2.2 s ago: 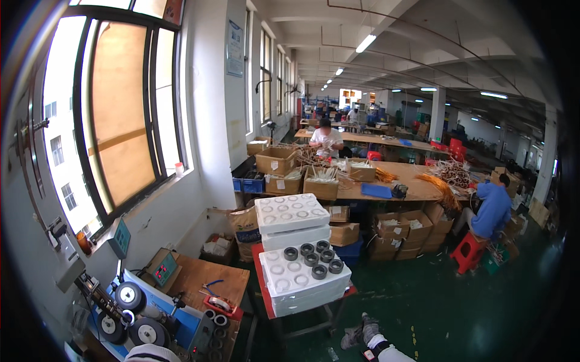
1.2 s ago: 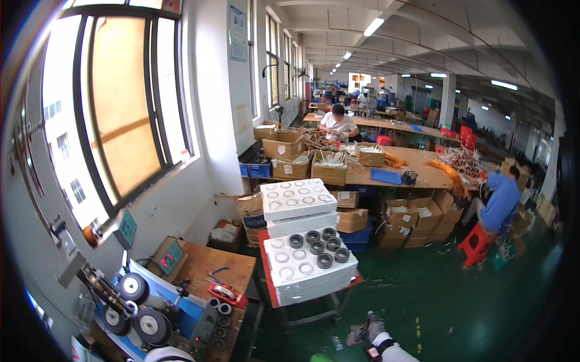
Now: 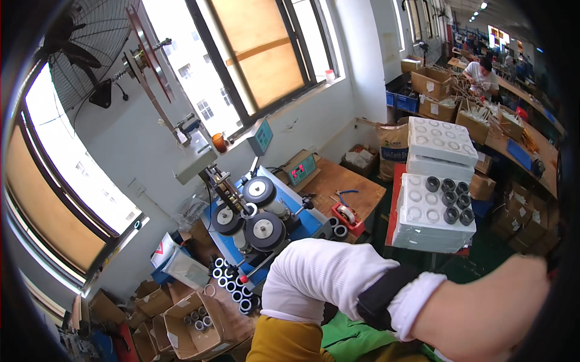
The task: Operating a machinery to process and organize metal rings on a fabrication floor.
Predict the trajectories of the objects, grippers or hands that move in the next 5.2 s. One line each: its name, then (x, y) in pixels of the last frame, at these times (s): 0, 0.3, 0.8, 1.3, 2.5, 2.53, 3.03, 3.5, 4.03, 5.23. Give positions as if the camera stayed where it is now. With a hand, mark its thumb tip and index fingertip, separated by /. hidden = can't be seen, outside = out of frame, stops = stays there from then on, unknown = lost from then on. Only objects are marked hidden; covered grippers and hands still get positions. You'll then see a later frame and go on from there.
gray work glove: (431, 299) (430, 296) (422, 261) (402, 269) (397, 282) (396, 284) (399, 269) (381, 293) (382, 298) hidden
right hand: (430, 294)/(421, 292) (457, 277)/(443, 279) (450, 233)/(448, 235) (437, 252)/(436, 255) (398, 291)/(399, 288) (397, 290)/(399, 287) (393, 298)/(395, 295) (398, 294)/(399, 291) (393, 300)/(390, 298) (392, 290)/(387, 291)

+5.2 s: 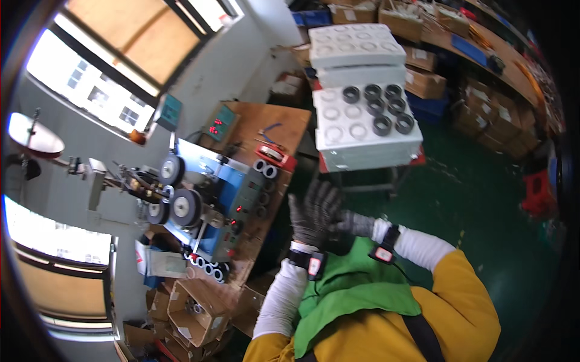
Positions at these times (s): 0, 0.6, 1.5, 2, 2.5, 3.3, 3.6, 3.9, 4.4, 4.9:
left hand: (291, 196)/(318, 182) (289, 205)/(308, 201) (269, 293)/(269, 290) (282, 298)/(281, 297) (288, 292)/(294, 290) (280, 308)/(287, 307) (278, 303)/(281, 302) (275, 303)/(283, 302) (277, 300)/(283, 299) (283, 299)/(285, 298)
right hand: (329, 230)/(326, 231) (318, 233)/(317, 227) (322, 134)/(323, 129) (344, 115)/(337, 118) (340, 134)/(338, 131) (341, 121)/(337, 115) (341, 128)/(337, 113) (337, 123)/(335, 113) (341, 123)/(339, 112) (338, 126)/(333, 120)

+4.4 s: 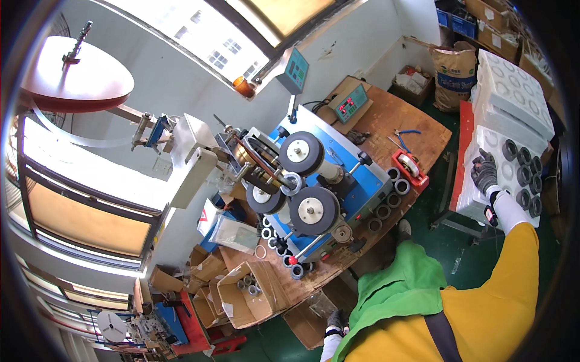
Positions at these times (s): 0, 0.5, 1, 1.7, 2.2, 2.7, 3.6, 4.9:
right hand: (479, 163)/(480, 149) (474, 162)/(472, 154) (472, 170)/(473, 167) (473, 170)/(473, 163) (482, 157)/(478, 150) (473, 169)/(473, 160) (475, 169)/(474, 160) (472, 168)/(473, 166)

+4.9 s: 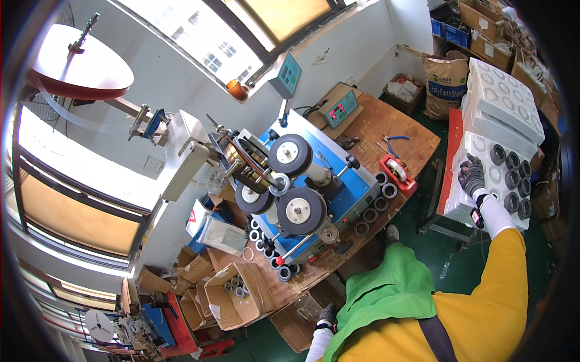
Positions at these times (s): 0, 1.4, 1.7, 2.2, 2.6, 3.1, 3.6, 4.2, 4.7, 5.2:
left hand: (333, 307)/(333, 303) (338, 306)/(337, 304) (335, 310)/(334, 304) (337, 309)/(336, 307) (339, 308)/(343, 308) (342, 286)/(345, 287) (332, 286)/(335, 286) (358, 352)/(362, 350) (334, 333)/(338, 332) (319, 246)/(327, 242)
right hand: (462, 174)/(463, 172) (462, 175)/(463, 172) (461, 173)/(462, 170) (468, 170)/(468, 156) (467, 175)/(467, 170) (453, 181)/(452, 176) (381, 173)/(378, 170) (325, 160)/(329, 154) (345, 141)/(348, 145) (428, 189)/(426, 192)

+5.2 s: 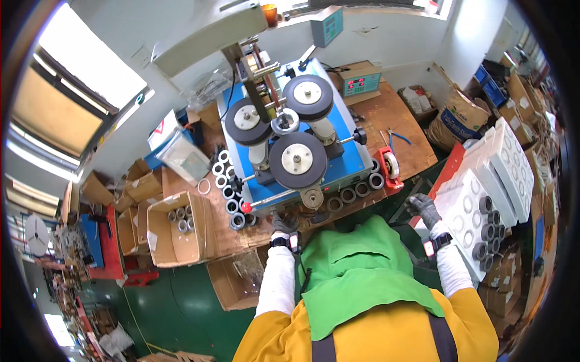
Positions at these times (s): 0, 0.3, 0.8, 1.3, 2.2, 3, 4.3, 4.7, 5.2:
white tape-wrapped metal ring: (285, 121) (285, 121) (285, 121) (285, 121) (275, 128) (277, 129) (343, 224) (316, 267) (232, 246)
black roller with red-knobbed lever: (297, 160) (297, 160) (297, 160) (297, 160) (283, 168) (267, 198) stops
thin white tape strip: hidden hidden hidden hidden hidden hidden (312, 168) (343, 244) (327, 247)
left hand: (275, 210)/(284, 208) (283, 220)/(290, 224) (271, 211)/(279, 209) (258, 222)/(273, 220) (264, 220)/(257, 222) (276, 131)/(280, 131) (345, 226)/(335, 217) (318, 269)/(317, 264) (232, 243)/(232, 243)
right hand: (411, 198)/(408, 199) (419, 211)/(416, 213) (405, 204)/(402, 207) (392, 191)/(390, 196) (283, 136)/(285, 141) (284, 129)/(289, 130) (328, 190)/(332, 187) (369, 225)/(370, 225) (379, 238)/(380, 249)

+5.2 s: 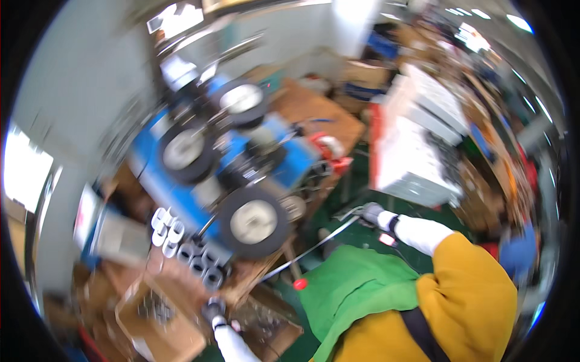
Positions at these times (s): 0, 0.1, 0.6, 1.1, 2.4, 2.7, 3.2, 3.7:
white tape-wrapped metal ring: (216, 303) (209, 313) (209, 307) (209, 301) (222, 310) stops
dark metal ring: (425, 134) (425, 134) (425, 134) (430, 138) (225, 153) (225, 149) stops
thin white tape strip: (310, 250) (307, 254) (306, 234) hidden hidden hidden hidden hidden
left hand: (213, 300)/(213, 300) (208, 293)/(210, 294) (205, 256)/(210, 253) (229, 306)/(228, 303) (215, 344)/(213, 335) (223, 210)/(224, 197) (221, 156)/(221, 148) (196, 282)/(202, 273)
right hand: (354, 212)/(360, 221) (367, 206)/(368, 215) (429, 159)/(431, 158) (425, 144)/(431, 139) (233, 165)/(218, 134) (235, 166)/(214, 133) (236, 152)/(214, 138) (238, 135)/(218, 135)

